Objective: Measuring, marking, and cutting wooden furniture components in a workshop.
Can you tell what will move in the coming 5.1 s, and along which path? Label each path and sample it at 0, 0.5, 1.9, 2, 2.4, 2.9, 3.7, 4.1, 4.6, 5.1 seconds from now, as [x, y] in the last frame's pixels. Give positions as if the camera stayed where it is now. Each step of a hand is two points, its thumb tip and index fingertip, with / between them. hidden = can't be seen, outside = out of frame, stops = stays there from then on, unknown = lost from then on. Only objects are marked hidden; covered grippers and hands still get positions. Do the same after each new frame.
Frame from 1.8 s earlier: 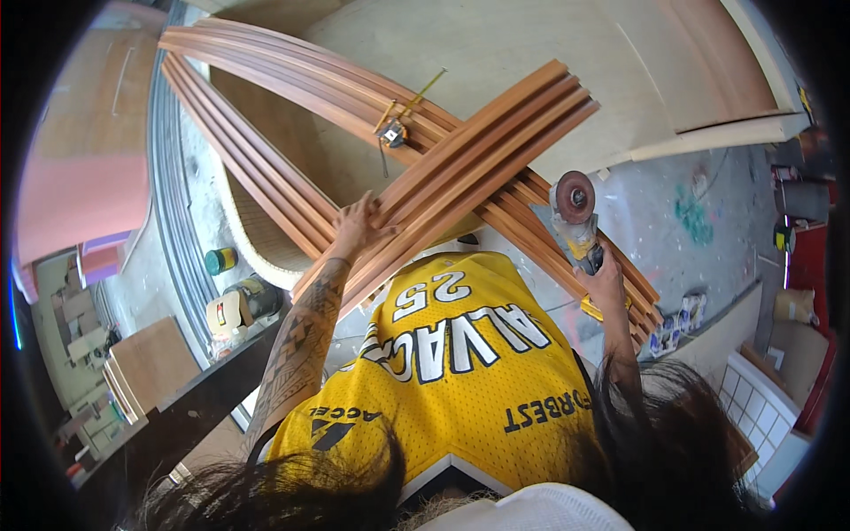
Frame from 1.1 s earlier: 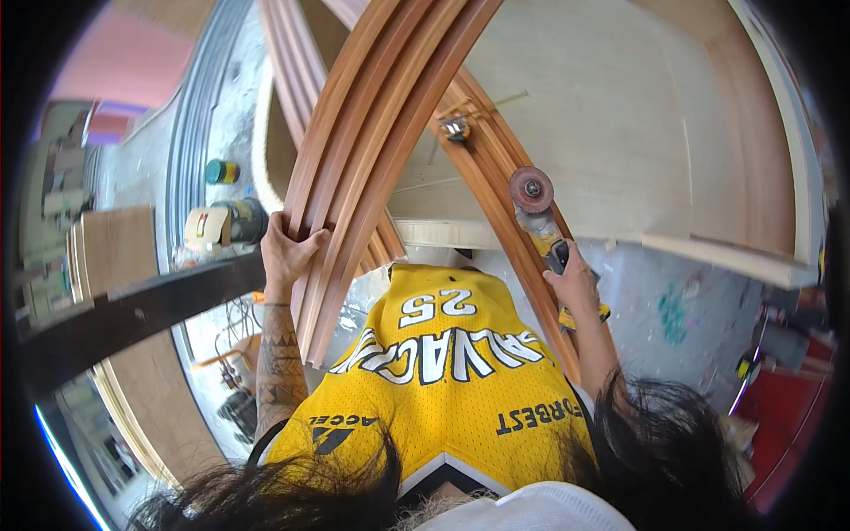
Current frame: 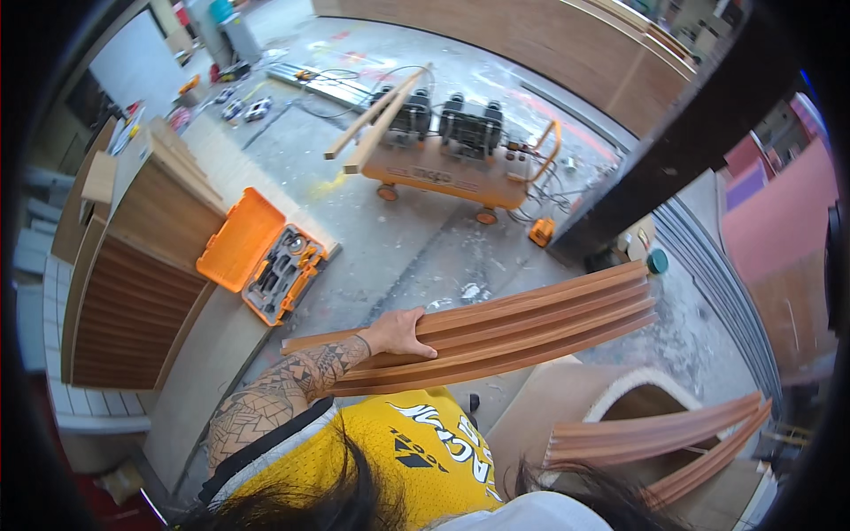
short brown fluted panel: [478, 339] [360, 340] [305, 245] [307, 239] [294, 194] [277, 139] [262, 95] [240, 92] [231, 68] [223, 62]
pair of long thin wooden strips: [379, 117] [379, 117] [372, 78] [376, 71] [381, 57] [374, 58] [388, 71] [370, 45] stops
left hand: [433, 352]/[419, 319] [339, 362]/[315, 341] [290, 297]/[274, 309] [293, 288]/[277, 301] [285, 238]/[270, 250] [257, 172]/[245, 177] [239, 109]/[227, 116] [228, 100]/[216, 110] [221, 81]/[211, 88] [213, 67]/[206, 69]
right hand: [538, 443]/[554, 445] [515, 319]/[524, 308] [367, 95]/[352, 106] [372, 81]/[356, 92] [370, 70]/[358, 82] [359, 85]/[352, 96] [366, 140]/[365, 147] [336, 86]/[337, 91] [263, 56]/[266, 60] [250, 38]/[252, 40]

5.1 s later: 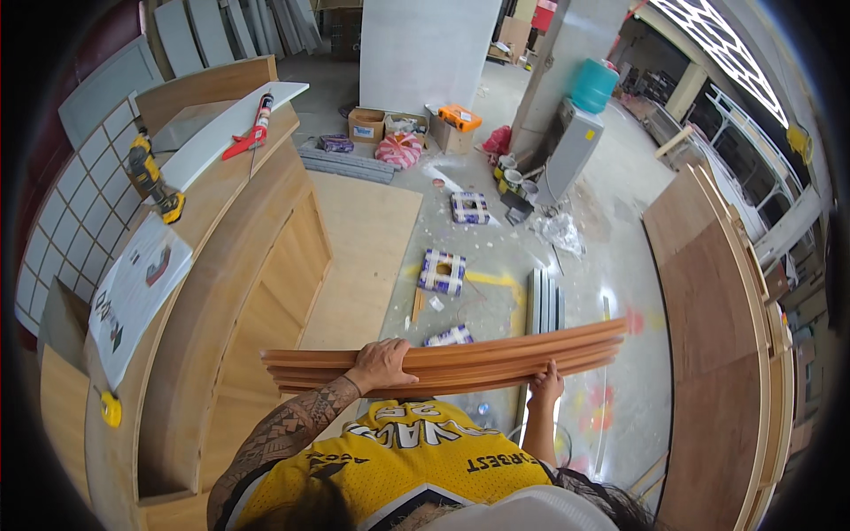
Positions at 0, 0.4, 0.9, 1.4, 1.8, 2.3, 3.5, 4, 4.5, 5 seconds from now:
short brown fluted panel: [452, 366] [449, 251] [458, 134] [442, 79] [382, 60] [317, 65] [257, 113] stops
left hand: [415, 373]/[405, 346] [416, 249]/[408, 230] [413, 163]/[410, 158] [395, 112]/[391, 110] [351, 69]/[347, 70] [287, 38]/[274, 53] [295, 60]/[290, 75] [295, 61]/[291, 74] stops
right hand: [551, 356]/[546, 364] [549, 248]/[547, 254] [497, 112]/[506, 111] [439, 75]/[443, 75] [380, 60]/[375, 62] [315, 63]/[308, 71] [260, 113]/[256, 110] stops

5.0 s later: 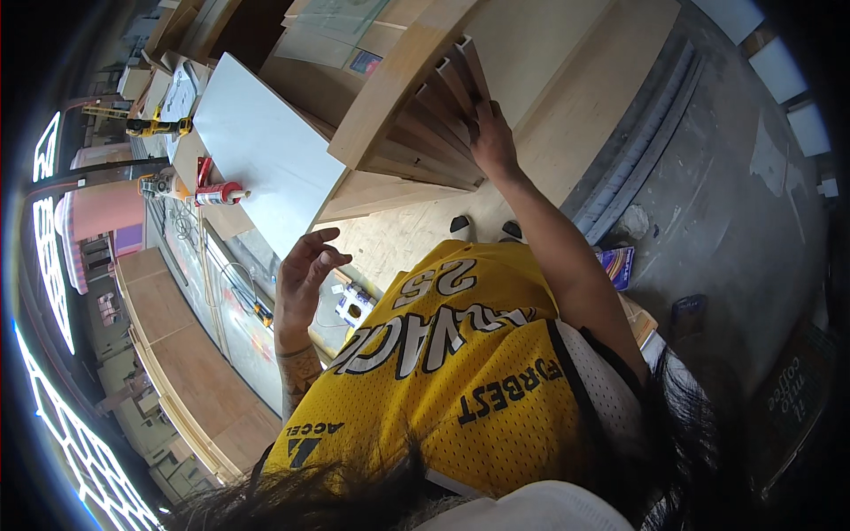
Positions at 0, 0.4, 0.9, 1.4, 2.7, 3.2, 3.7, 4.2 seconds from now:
short brown fluted panel: [449, 117] [481, 107] [494, 102] [466, 102] [459, 93] [447, 92] [524, 134] [497, 137]
left hand: [331, 250]/[334, 232] [324, 261]/[328, 242] [344, 255]/[347, 237] [352, 246]/[354, 229] [391, 117]/[360, 74] [395, 118]/[368, 73] [409, 111]/[371, 72] [408, 106]/[373, 71]
right hand: [474, 116]/[477, 102] [501, 114]/[505, 102] [505, 111]/[508, 98] [487, 93]/[487, 80] [468, 103]/[480, 71] [472, 84]/[475, 70] [525, 124]/[533, 120] [505, 135]/[507, 130]

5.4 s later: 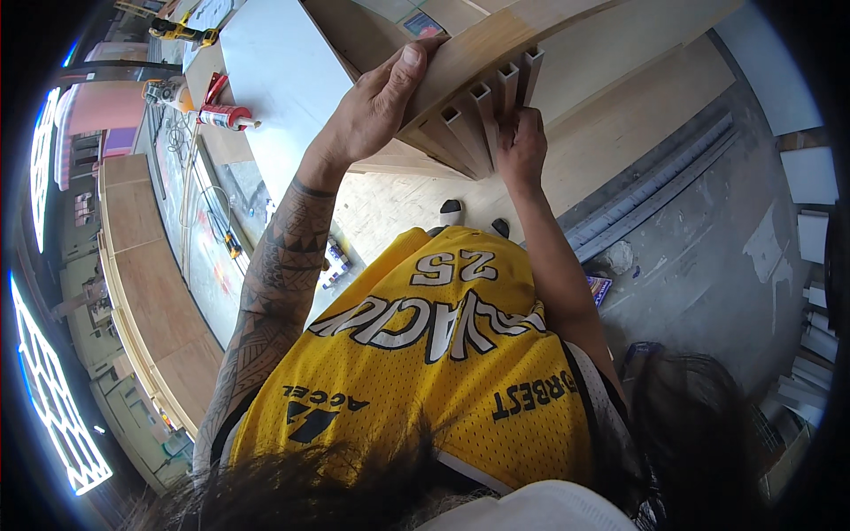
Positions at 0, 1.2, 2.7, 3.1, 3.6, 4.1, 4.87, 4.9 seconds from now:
short brown fluted panel: [485, 119] [488, 113] [513, 122] [655, 158] [586, 115] [415, 143] hidden hidden
left hand: [412, 49]/[442, 37] [448, 130]/[430, 40] [445, 134]/[430, 40] [451, 134]/[427, 36] [451, 128]/[427, 41] [365, 180]/[331, 126] [243, 226]/[242, 214] [242, 222]/[240, 208]
right hand: [505, 118]/[513, 111] [504, 120]/[512, 113] [518, 125]/[526, 114] [602, 152]/[612, 137] [567, 118]/[571, 105] [562, 129]/[576, 119] [334, 190]/[342, 190] [328, 188]/[336, 188]

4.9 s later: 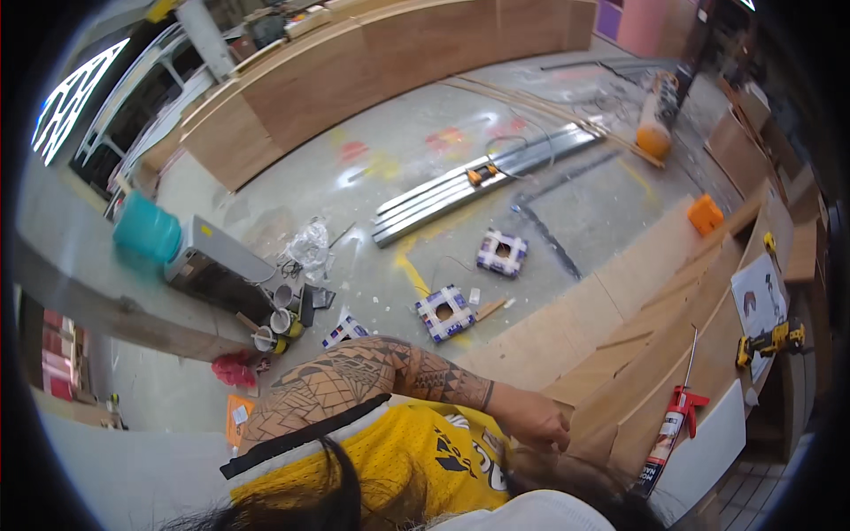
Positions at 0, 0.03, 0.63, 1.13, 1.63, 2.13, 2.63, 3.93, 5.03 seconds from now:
left hand: [544, 440]/[558, 436] [549, 437]/[564, 433] [488, 259]/[483, 255] [528, 198]/[522, 199] [646, 122]/[646, 123] [631, 151]/[626, 154] [663, 137]/[660, 141] [709, 122]/[706, 125] [750, 132]/[749, 133]
right hand: [531, 400]/[528, 404] [535, 395]/[532, 399] [558, 369]/[552, 374] [596, 295]/[591, 300] [653, 234]/[648, 238] [678, 179]/[677, 186] [703, 194]/[701, 199] [729, 163]/[727, 167] [741, 144]/[739, 151]

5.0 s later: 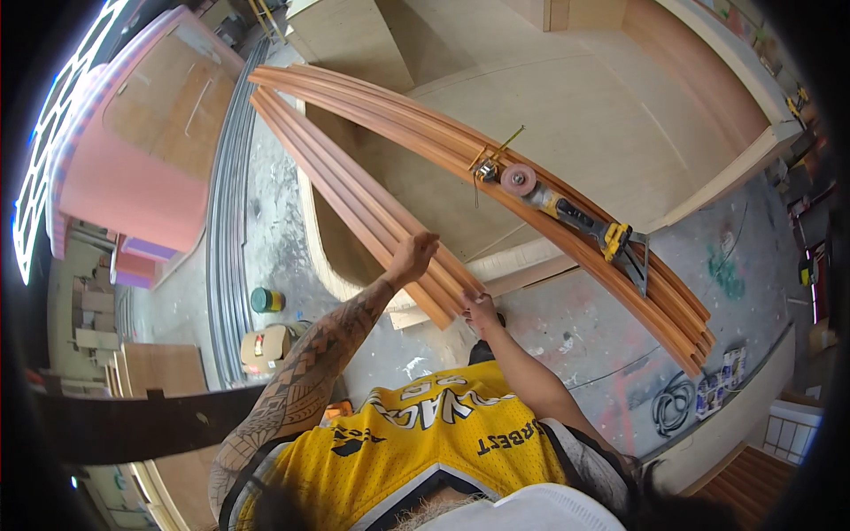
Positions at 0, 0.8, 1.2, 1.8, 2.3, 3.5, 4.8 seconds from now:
medium-length brown fluted panel: [365, 206] [343, 193] [371, 215] [399, 233] [406, 233] [406, 233] [445, 293]
tape measure with yellow blade: [487, 171] [487, 171] [499, 168] [385, 302] [413, 340] [596, 413] [605, 416]
left hand: [438, 239]/[438, 233] [486, 151]/[477, 144] [497, 166]/[481, 158] [381, 284]/[388, 289] [424, 339]/[424, 340] [357, 229]/[363, 237] [460, 324]/[455, 342]
right hand: [462, 290]/[472, 291] [474, 310]/[481, 303] [517, 358]/[529, 353] [513, 337]/[532, 328] [484, 408]/[496, 399] [588, 409]/[588, 403] [608, 415]/[609, 412]

